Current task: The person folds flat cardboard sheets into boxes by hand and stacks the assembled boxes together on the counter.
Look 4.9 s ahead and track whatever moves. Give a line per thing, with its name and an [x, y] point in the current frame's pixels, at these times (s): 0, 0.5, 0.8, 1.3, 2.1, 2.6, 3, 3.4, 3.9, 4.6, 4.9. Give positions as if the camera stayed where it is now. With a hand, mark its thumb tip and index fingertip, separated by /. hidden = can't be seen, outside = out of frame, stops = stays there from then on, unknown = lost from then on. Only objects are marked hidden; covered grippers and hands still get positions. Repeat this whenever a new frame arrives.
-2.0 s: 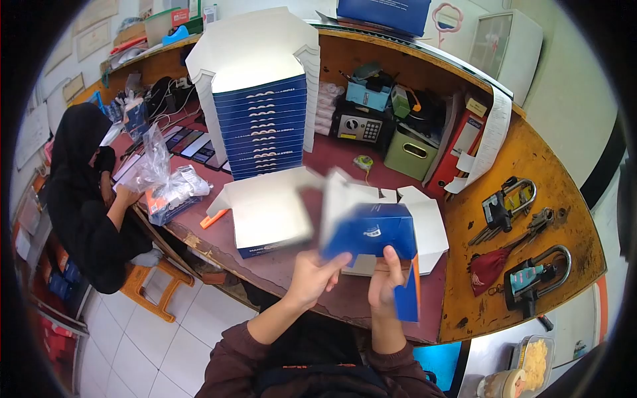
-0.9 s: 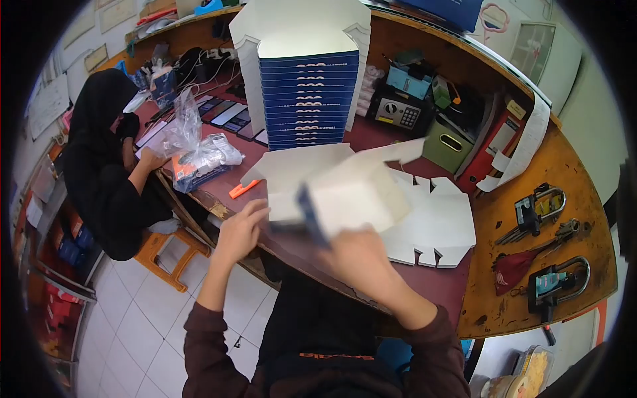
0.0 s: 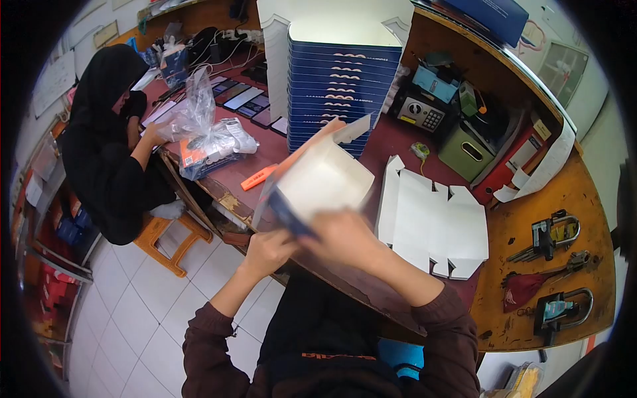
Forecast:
blue and orange cardboard box: [271, 204] [270, 206] [275, 203] [293, 191] [338, 222] [401, 216] stops
blue and orange cardboard box: [320, 184] [320, 186] [320, 192] [340, 192] [351, 196] [387, 175] stops
blue and orange cardboard box: hidden hidden hidden hidden [448, 223] [448, 223] [442, 224] [451, 201] [487, 216] [519, 259] [482, 255]
left hand: [293, 246]/[298, 243] [297, 245]/[302, 242] [296, 246]/[299, 242] [284, 226]/[288, 219] [326, 248]/[312, 222] [361, 254]/[348, 224] [423, 271]/[429, 249] [429, 191]/[429, 196] [459, 257]/[453, 214] [475, 232]/[471, 216] [451, 216]/[446, 202]
right hand: [310, 237]/[321, 233] [311, 233]/[322, 232] [309, 235]/[318, 236] [305, 219]/[310, 218] [353, 169]/[359, 173] [448, 200]/[438, 200] [467, 259]/[463, 248] [413, 279]/[405, 273] [497, 280]/[504, 280] [449, 276]/[475, 258] [515, 291]/[505, 263]

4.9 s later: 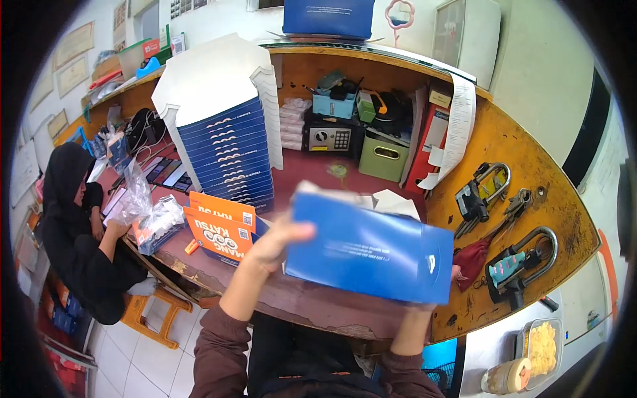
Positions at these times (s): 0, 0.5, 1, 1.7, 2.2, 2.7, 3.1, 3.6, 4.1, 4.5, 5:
blue and orange cardboard box: [222, 239] [222, 239] [222, 239] [222, 239] [222, 239] [222, 239] [177, 284] hidden hidden hidden hidden
blue and orange cardboard box: [229, 212] [229, 212] [229, 212] [229, 212] [229, 212] [229, 212] [190, 256] hidden hidden hidden hidden
blue and orange cardboard box: [368, 249] [387, 230] [345, 199] [373, 223] [372, 220] [364, 225] [247, 239] [215, 266] [214, 260] [211, 253] [209, 250]
left hand: [311, 226]/[321, 214] [320, 256]/[357, 267] [333, 239]/[327, 222] [339, 245]/[336, 249] [314, 259]/[301, 237] [228, 288]/[212, 272] [230, 292]/[228, 287] [238, 329]/[234, 328] [226, 316]/[224, 309] [224, 313]/[224, 306] [222, 307]/[221, 303]
right hand: [447, 268]/[424, 245] [403, 267]/[411, 247] [418, 251]/[408, 241] [382, 251]/[396, 232] [353, 223]/[355, 211] [331, 257]/[344, 254] [259, 295]/[271, 286] [222, 336]/[231, 324] [210, 324]/[221, 314] [214, 306]/[222, 298] [223, 295]/[233, 292]

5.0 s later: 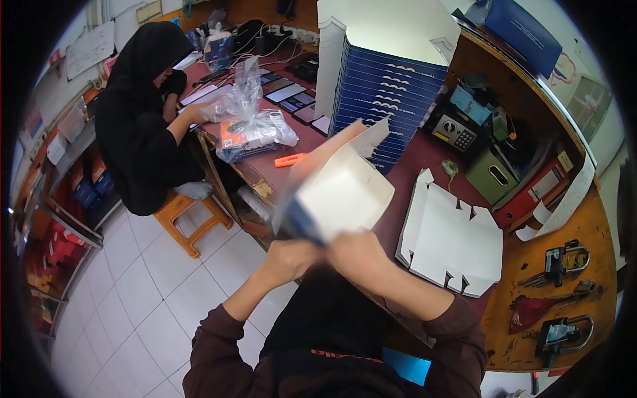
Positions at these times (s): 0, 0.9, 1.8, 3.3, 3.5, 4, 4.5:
blue and orange cardboard box: [340, 194] [350, 193] [350, 176] stops
blue and orange cardboard box: [450, 239] [450, 239] [450, 239] [466, 249] [488, 253] [462, 264] [480, 240]
left hand: [314, 258]/[317, 255] [341, 249]/[330, 216] [422, 280]/[432, 256] [494, 276]/[499, 254] [504, 252]/[504, 237] [459, 224]/[459, 226] [474, 276]/[490, 284]
right hand: [329, 248]/[342, 249] [384, 169]/[394, 167] [475, 190]/[456, 189] [506, 298]/[514, 282] [505, 293]/[517, 286] [485, 294]/[490, 276] [507, 293]/[511, 276]

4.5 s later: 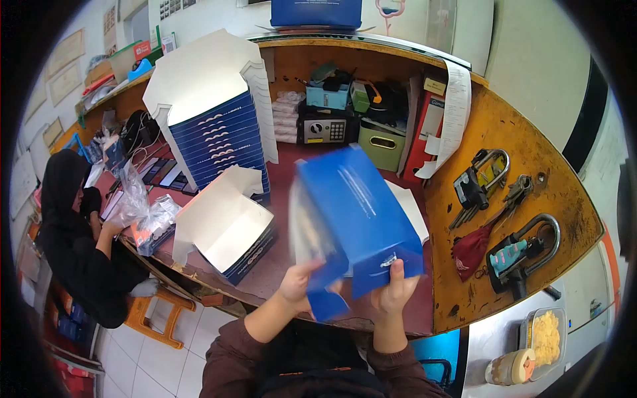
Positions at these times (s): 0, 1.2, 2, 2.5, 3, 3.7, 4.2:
blue and orange cardboard box: [356, 219] [361, 225] [296, 217] [202, 214] [206, 223] [232, 222] [218, 215]
left hand: [328, 264]/[361, 261] [321, 243]/[325, 242] [271, 246]/[272, 240] [208, 281]/[206, 278] [215, 281]/[217, 277] [210, 272]/[211, 258] [238, 268]/[212, 244]
right hand: [399, 257]/[397, 237] [376, 244]/[393, 229] [280, 275]/[282, 260] [200, 277]/[210, 266] [223, 271]/[228, 265] [212, 253]/[215, 252] [249, 189]/[264, 185]

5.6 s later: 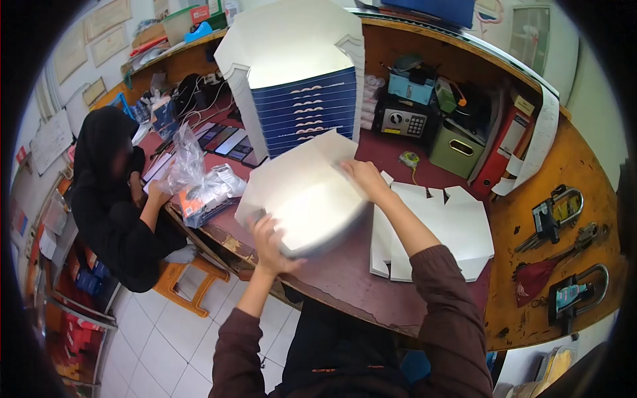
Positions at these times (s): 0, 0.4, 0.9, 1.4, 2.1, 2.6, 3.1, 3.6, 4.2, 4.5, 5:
blue and orange cardboard box: [438, 231] [426, 231] [453, 183] [461, 230] [498, 255] [422, 270] [485, 281] [453, 236] [455, 246] [437, 247] [424, 250]
left hand: [309, 255]/[288, 242] [412, 283]/[424, 250] [430, 211]/[429, 210] [459, 270]/[455, 250] [443, 254]/[447, 236] [387, 246]/[392, 214] [419, 289]/[438, 274] [422, 272]/[419, 249] [411, 274]/[409, 266] [409, 281]/[407, 291] [391, 275]/[382, 290]
right hand: [343, 167]/[348, 172] [428, 192]/[412, 195] [417, 270]/[404, 267] [491, 284]/[497, 278] [438, 299]/[460, 277] [457, 276]/[453, 259] [473, 287]/[477, 280] [478, 278]/[482, 267] [448, 280]/[470, 260] [438, 273]/[448, 254] [432, 277]/[447, 253]

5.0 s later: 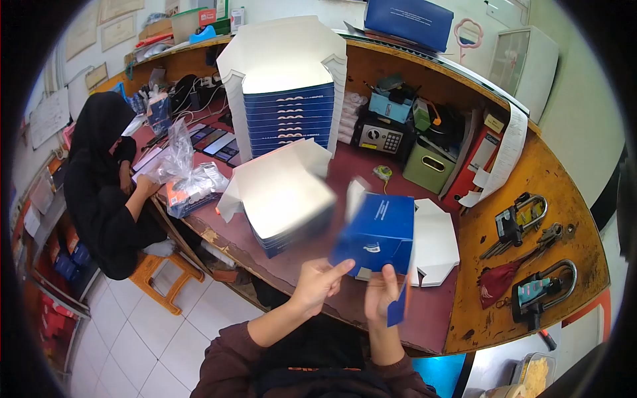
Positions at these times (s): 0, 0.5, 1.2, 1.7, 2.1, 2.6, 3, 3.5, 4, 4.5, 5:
blue and orange cardboard box: [378, 237] [384, 268] [270, 182] [259, 189] [268, 186] [270, 195] [284, 197] [295, 188] stops
blue and orange cardboard box: hidden hidden [393, 232] [393, 232] [393, 232] [393, 232] [393, 232] [393, 232] [407, 221] [399, 199] [426, 233]
left hand: [349, 261]/[341, 275] [343, 265]/[329, 242] [249, 241]/[250, 233] [260, 252]/[262, 248] [258, 250]/[263, 240] [278, 254]/[268, 235] [289, 247]/[270, 239] [357, 272]/[361, 255] [391, 233]/[387, 235] [400, 248]/[403, 232] [382, 203]/[414, 203]
right hand: [387, 266]/[402, 246] [365, 266]/[370, 249] [256, 232]/[270, 225] [271, 245]/[281, 241] [268, 223]/[273, 223] [301, 171]/[317, 174] [310, 178]/[321, 186] [390, 161]/[367, 171] [387, 283]/[381, 285] [451, 266]/[452, 257] [444, 271]/[453, 257]

